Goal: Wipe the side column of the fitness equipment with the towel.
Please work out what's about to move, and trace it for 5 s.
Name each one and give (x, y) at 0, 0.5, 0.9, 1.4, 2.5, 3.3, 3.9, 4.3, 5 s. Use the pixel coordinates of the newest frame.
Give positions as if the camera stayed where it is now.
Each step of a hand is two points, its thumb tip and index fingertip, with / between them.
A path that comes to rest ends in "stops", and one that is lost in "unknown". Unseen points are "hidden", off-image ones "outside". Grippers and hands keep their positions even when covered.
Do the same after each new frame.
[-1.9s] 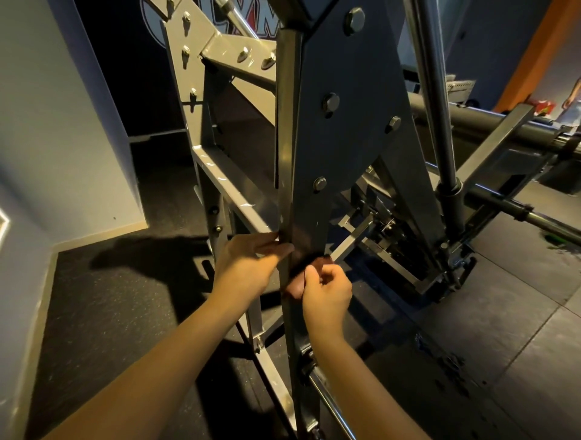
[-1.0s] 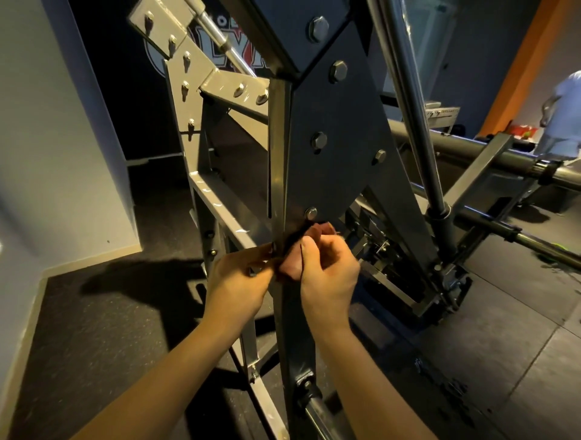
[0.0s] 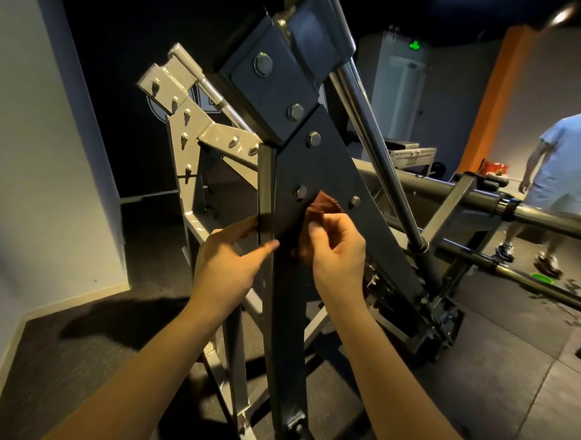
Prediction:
reddish-brown towel: (314, 222) (319, 165) (295, 184) (274, 310) (250, 261) (238, 235) (237, 215) (241, 236) (244, 220)
left hand: (278, 236)/(262, 225) (275, 221)/(262, 212) (256, 238)/(251, 230) (256, 295)/(254, 273) (234, 227)/(245, 216) (258, 196)/(275, 174) (270, 179)/(278, 179) (273, 181)/(278, 178) (267, 194)/(280, 176)
right hand: (317, 222)/(313, 220) (321, 160)/(320, 152) (302, 204)/(292, 193) (285, 287)/(276, 293) (247, 250)/(272, 248) (245, 230)/(242, 226) (248, 201)/(242, 203) (253, 222)/(250, 225) (250, 208)/(252, 209)

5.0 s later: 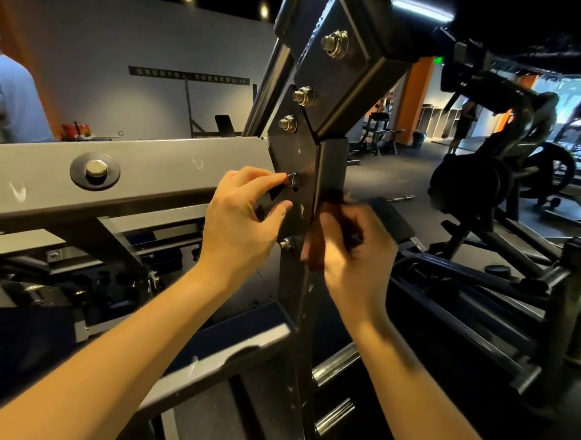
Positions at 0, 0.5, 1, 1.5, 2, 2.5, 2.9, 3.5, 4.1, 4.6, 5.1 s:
reddish-brown towel: (318, 236) (307, 300) (304, 343) (300, 358) (299, 337) (293, 362) (244, 322) (196, 343) (207, 347) (212, 339) (206, 341)
left hand: (286, 202)/(281, 176) (285, 248)/(282, 236) (284, 248)/(282, 239) (272, 321)/(260, 283) (257, 347)/(235, 307) (248, 356)/(223, 313) (200, 379)/(172, 323) (197, 382)/(170, 322) (143, 409)/(118, 343) (140, 406)/(116, 348) (130, 413)/(116, 345)
right hand: (326, 216)/(326, 217) (314, 278)/(312, 284) (306, 323)/(304, 324) (305, 342)/(301, 341) (305, 317)/(303, 316) (300, 344)/(293, 341) (236, 344)/(233, 339) (205, 371)/(195, 358) (217, 367)/(209, 350) (215, 366)/(208, 348) (208, 364)/(202, 349)

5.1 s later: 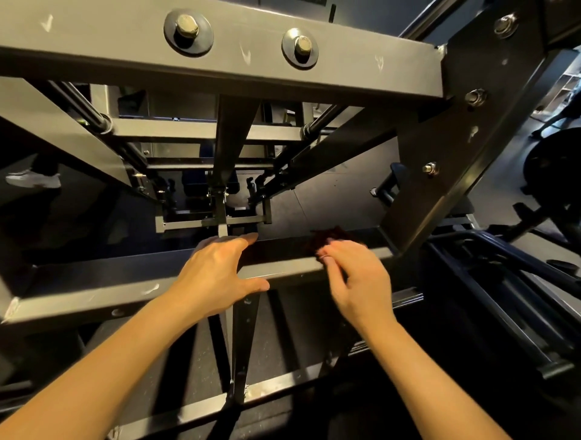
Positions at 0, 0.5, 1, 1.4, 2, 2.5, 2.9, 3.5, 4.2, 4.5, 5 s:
reddish-brown towel: (329, 240) (281, 254) (211, 267) (260, 255) (275, 253) (301, 253) (165, 277) (200, 270) (153, 276) (155, 274) (139, 246)
left hand: (271, 277)/(255, 225) (221, 285)/(197, 229) (220, 284)/(198, 233) (205, 288)/(177, 232) (165, 291)/(139, 235) (163, 289)/(140, 233) (97, 339)/(78, 286) (75, 346)/(58, 310) (72, 342)/(57, 312) (54, 349)/(43, 315) outside
right hand: (329, 259)/(324, 246) (286, 271)/(278, 253) (220, 289)/(213, 272) (252, 277)/(243, 261) (256, 274)/(256, 258) (292, 275)/(288, 252) (176, 310)/(169, 280) (209, 288)/(191, 264) (147, 301)/(139, 279) (167, 295)/(160, 272) (149, 255)/(146, 241)

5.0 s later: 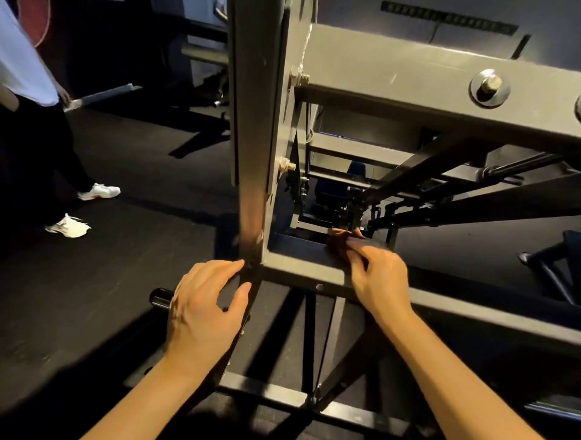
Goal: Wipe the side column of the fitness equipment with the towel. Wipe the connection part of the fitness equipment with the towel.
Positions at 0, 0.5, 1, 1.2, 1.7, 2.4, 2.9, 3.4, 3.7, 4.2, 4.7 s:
reddish-brown towel: (343, 241) (305, 256) (318, 254) (310, 247) (289, 267) (250, 291) (283, 330) (262, 362) (259, 343) (209, 306) (205, 320)
left hand: (246, 287)/(243, 262) (250, 251)/(229, 233) (255, 255)/(236, 234) (251, 252)/(234, 227) (237, 248)/(230, 236) (238, 268)/(242, 279) (272, 324)/(280, 310) (260, 306)/(273, 320) (245, 330)/(260, 326) (203, 279)/(201, 272) (206, 321)/(212, 314)
right hand: (351, 251)/(348, 239) (312, 274)/(307, 260) (329, 264)/(323, 254) (311, 244)/(314, 237) (296, 241)/(290, 236) (273, 293)/(274, 274) (301, 313)/(288, 300) (288, 345)/(280, 351) (275, 326)/(271, 336) (227, 311)/(225, 309) (221, 313)/(231, 321)

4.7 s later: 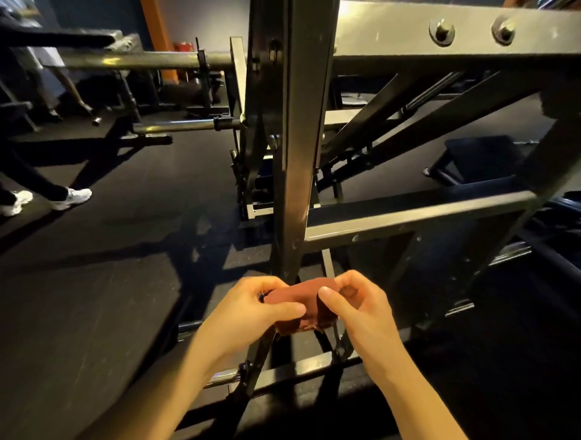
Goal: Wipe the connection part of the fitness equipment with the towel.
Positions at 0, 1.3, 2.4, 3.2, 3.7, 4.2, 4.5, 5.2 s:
reddish-brown towel: (304, 302) (282, 258) (295, 211) (321, 215) (320, 223) (316, 186) (311, 183) (306, 91)
left hand: (308, 301)/(302, 296) (273, 213)/(272, 184) (281, 183)/(270, 139) (290, 181)/(273, 138) (279, 190)/(262, 156) (279, 178)/(274, 147) (280, 173)/(276, 144) (277, 133)/(283, 101)
right hand: (321, 287)/(325, 292) (300, 243)/(295, 245) (318, 194)/(315, 193) (327, 206)/(335, 201) (318, 215)/(323, 208) (320, 187)/(323, 177) (315, 179)/(318, 169) (318, 63)/(313, 57)

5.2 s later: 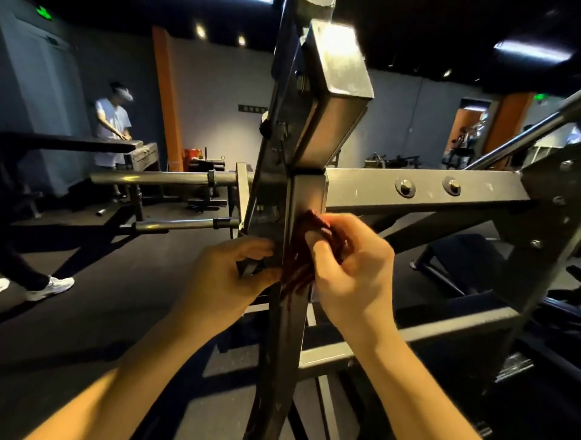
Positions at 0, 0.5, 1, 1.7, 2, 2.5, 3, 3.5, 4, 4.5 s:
reddish-brown towel: (304, 249) (322, 199) (376, 209) (362, 199) (333, 183) (356, 201) (384, 191) (430, 203) (425, 203) (433, 189)
left hand: (278, 273)/(285, 251) (290, 245)/(293, 223) (285, 222)/(292, 198) (325, 226)/(290, 214) (325, 228)/(287, 216) (346, 245)/(347, 195) (359, 245)/(343, 196) (373, 235)/(357, 193) (420, 197)/(400, 156) (419, 200)/(397, 160)
right hand: (314, 231)/(310, 224) (343, 178)/(342, 178) (395, 179)/(392, 171) (371, 180)/(373, 167) (339, 200)/(338, 178) (362, 204)/(360, 189) (390, 185)/(384, 175) (436, 187)/(432, 174) (429, 197)/(426, 188) (440, 177)/(438, 168)

